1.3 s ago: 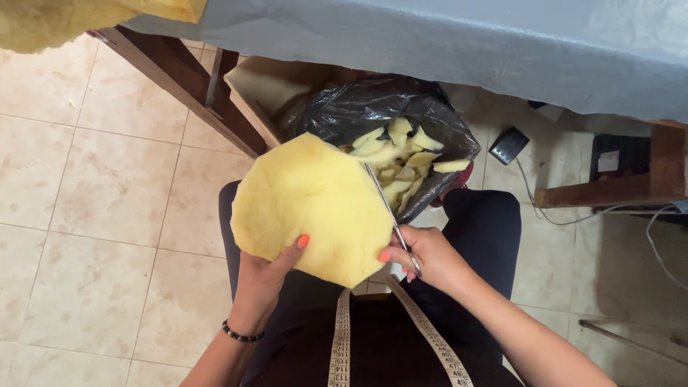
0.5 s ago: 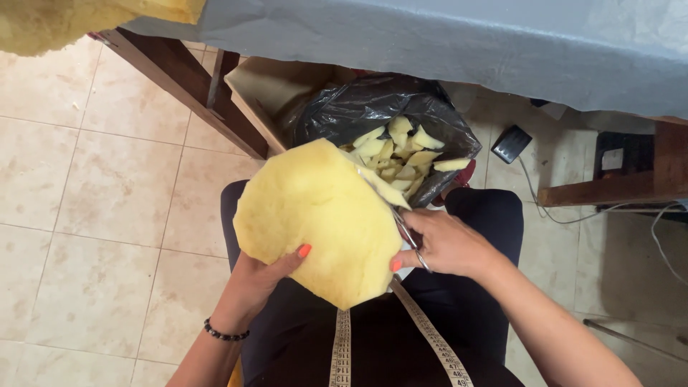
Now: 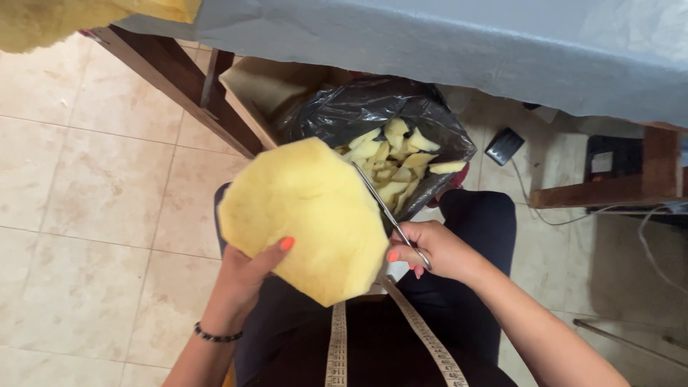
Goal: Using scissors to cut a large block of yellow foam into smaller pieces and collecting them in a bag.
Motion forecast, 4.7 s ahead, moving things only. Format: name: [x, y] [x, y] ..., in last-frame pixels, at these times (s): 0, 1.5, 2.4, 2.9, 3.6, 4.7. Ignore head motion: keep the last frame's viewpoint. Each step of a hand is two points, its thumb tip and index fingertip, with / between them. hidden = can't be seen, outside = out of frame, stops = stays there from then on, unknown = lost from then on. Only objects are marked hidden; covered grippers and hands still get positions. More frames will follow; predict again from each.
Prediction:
metal scissors: [391, 218] [403, 181] [391, 224] [402, 221] [387, 237] [387, 226]
left hand: [294, 232]/[284, 211] [281, 290]/[282, 224] [283, 258]/[270, 216] [270, 253]/[263, 211] [277, 255]/[278, 219] [282, 254]/[277, 217]
right hand: [385, 255]/[398, 255] [377, 218]/[386, 213] [373, 272]/[414, 254] [389, 263]/[410, 256] [372, 279]/[401, 269] [375, 270]/[404, 258]

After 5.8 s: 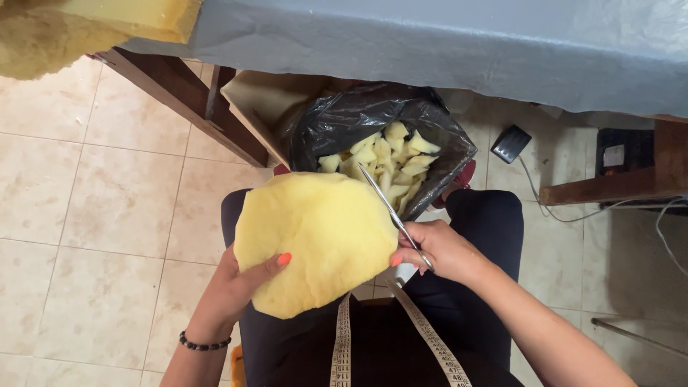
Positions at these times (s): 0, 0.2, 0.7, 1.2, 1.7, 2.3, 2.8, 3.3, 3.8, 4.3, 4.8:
metal scissors: [397, 218] [407, 218] [392, 234] [403, 227] [387, 242] [393, 241] [394, 239] [402, 225] [394, 224] [401, 221] [406, 216]
left hand: [287, 256]/[292, 225] [283, 259]/[290, 226] [284, 262]/[290, 231] [274, 262]/[280, 227] [276, 260]/[281, 225] [271, 256]/[278, 225] [286, 264]/[295, 236] [288, 257]/[298, 228] [298, 259]/[295, 258] [287, 253]/[285, 248] [290, 260]/[293, 250]
right hand: [389, 261]/[418, 252] [406, 257]/[418, 247] [386, 283]/[416, 258] [406, 265]/[411, 261] [384, 291]/[401, 277] [409, 287]/[405, 278] [391, 297]/[414, 254] [402, 266]/[418, 253] [388, 275]/[417, 250] [400, 260]/[419, 254] [403, 270]/[426, 234]

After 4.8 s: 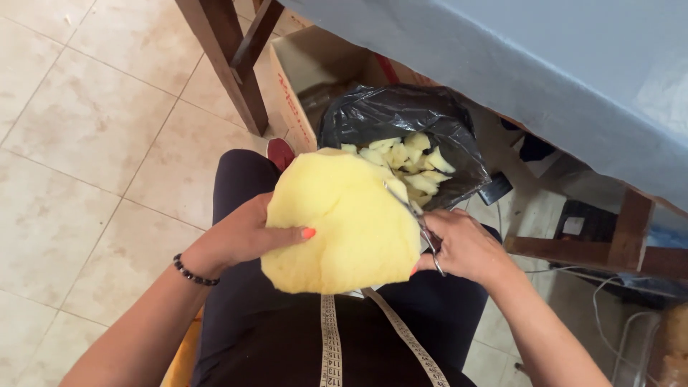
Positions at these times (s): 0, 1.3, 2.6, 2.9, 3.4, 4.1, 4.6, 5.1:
rounded yellow foam piece: [341, 224] [320, 212] [320, 211] [314, 208] [308, 204] [314, 212] [310, 201] [312, 195]
metal scissors: [419, 221] [404, 223] [394, 230] [402, 229] [389, 238] [393, 244] [389, 238] [395, 246]
left hand: [320, 229]/[317, 221] [297, 241]/[302, 204] [299, 226]/[300, 195] [291, 225]/[290, 187] [294, 228]/[292, 193] [300, 236]/[296, 205] [289, 218]/[290, 188] [294, 215]/[286, 174]
right hand: [403, 272]/[431, 244] [374, 271]/[412, 251] [375, 270]/[399, 265] [391, 267]/[408, 270] [371, 289]/[391, 274] [380, 287]/[384, 268] [369, 281]/[385, 283] [379, 298]/[395, 250]

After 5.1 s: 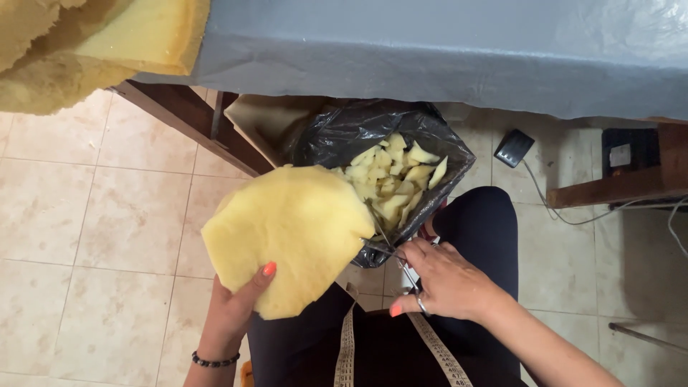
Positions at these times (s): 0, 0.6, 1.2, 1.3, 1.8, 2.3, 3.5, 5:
rounded yellow foam piece: [288, 238] [300, 239] [291, 240] [297, 243] [310, 247] [296, 248] [303, 256] [274, 240]
metal scissors: [393, 254] [386, 238] [401, 243] [398, 243] [388, 229] [393, 233] [396, 242] [437, 215]
left hand: [272, 264]/[263, 225] [295, 269]/[285, 236] [281, 270]/[272, 236] [286, 272]/[278, 240] [297, 279]/[292, 247] [278, 273]/[279, 240] [281, 279]/[284, 239] [259, 271]/[254, 227]
right hand: [389, 312]/[399, 256] [372, 279]/[399, 267] [401, 293]/[419, 268] [399, 298]/[412, 270] [380, 278]/[409, 260] [388, 279]/[412, 270] [389, 289]/[413, 281] [434, 262]/[420, 246]

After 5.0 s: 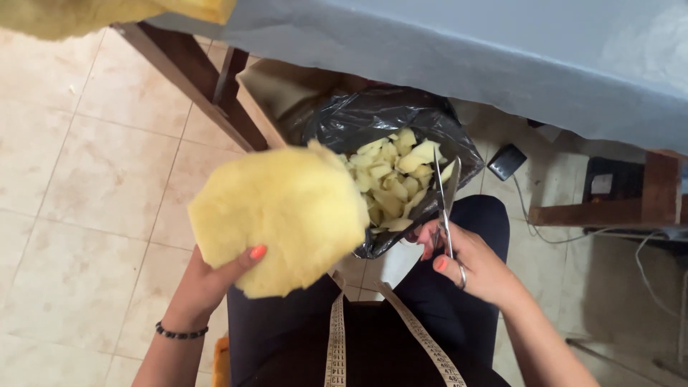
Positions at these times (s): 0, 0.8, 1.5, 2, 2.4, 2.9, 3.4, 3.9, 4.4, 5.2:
rounded yellow foam piece: [279, 219] [336, 216] [371, 231] [410, 226] [354, 236] [306, 249] [310, 243] [295, 233] [304, 231] [308, 241]
metal scissors: [446, 215] [440, 199] [464, 194] [522, 198] [424, 157] [395, 254] [393, 243] [400, 254] [388, 247] [393, 250]
left hand: [262, 249]/[259, 203] [313, 246]/[342, 245] [371, 159]/[389, 157] [353, 181]/[368, 148] [325, 261]/[329, 178] [284, 256]/[263, 206] [288, 242]/[267, 205] [273, 235]/[246, 201] [287, 235]/[258, 204] [287, 242]/[259, 204]
right hand: [440, 261]/[422, 244] [399, 222]/[399, 216] [432, 229]/[441, 215] [478, 236]/[488, 220] [411, 213]/[414, 185] [378, 305]/[395, 264] [380, 282]/[402, 279] [383, 308]/[400, 272] [369, 282]/[391, 279] [384, 299]/[401, 275]

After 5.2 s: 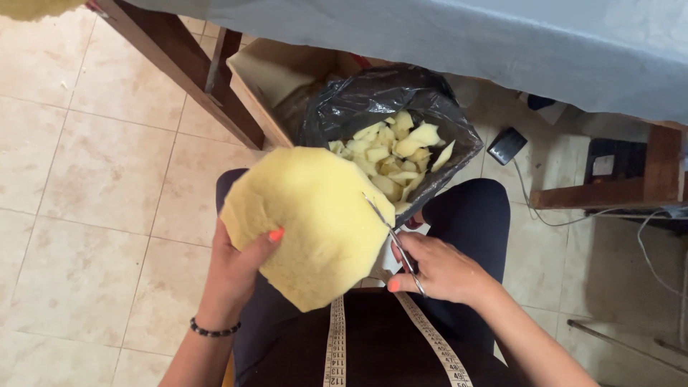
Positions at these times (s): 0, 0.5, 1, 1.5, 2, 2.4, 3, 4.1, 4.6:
rounded yellow foam piece: [306, 227] [306, 231] [291, 217] [301, 219] [292, 210] [303, 213] [285, 205] [301, 208] [299, 203]
metal scissors: [393, 236] [389, 234] [400, 222] [388, 234] [389, 226] [385, 222] [393, 226] [382, 228] [379, 228]
left hand: [285, 228]/[256, 191] [287, 230]/[261, 194] [267, 216]/[243, 184] [287, 230]/[253, 191] [269, 224]/[246, 192] [292, 236]/[262, 195] [256, 224]/[246, 186] [293, 235]/[274, 203] [283, 223]/[255, 186]
right hand: [385, 285]/[401, 262] [375, 276]/[393, 251] [389, 262]/[399, 252] [371, 281]/[390, 256] [379, 266]/[395, 258] [366, 271]/[405, 248] [390, 267]/[395, 262] [362, 277]/[398, 243] [364, 273]/[388, 266]

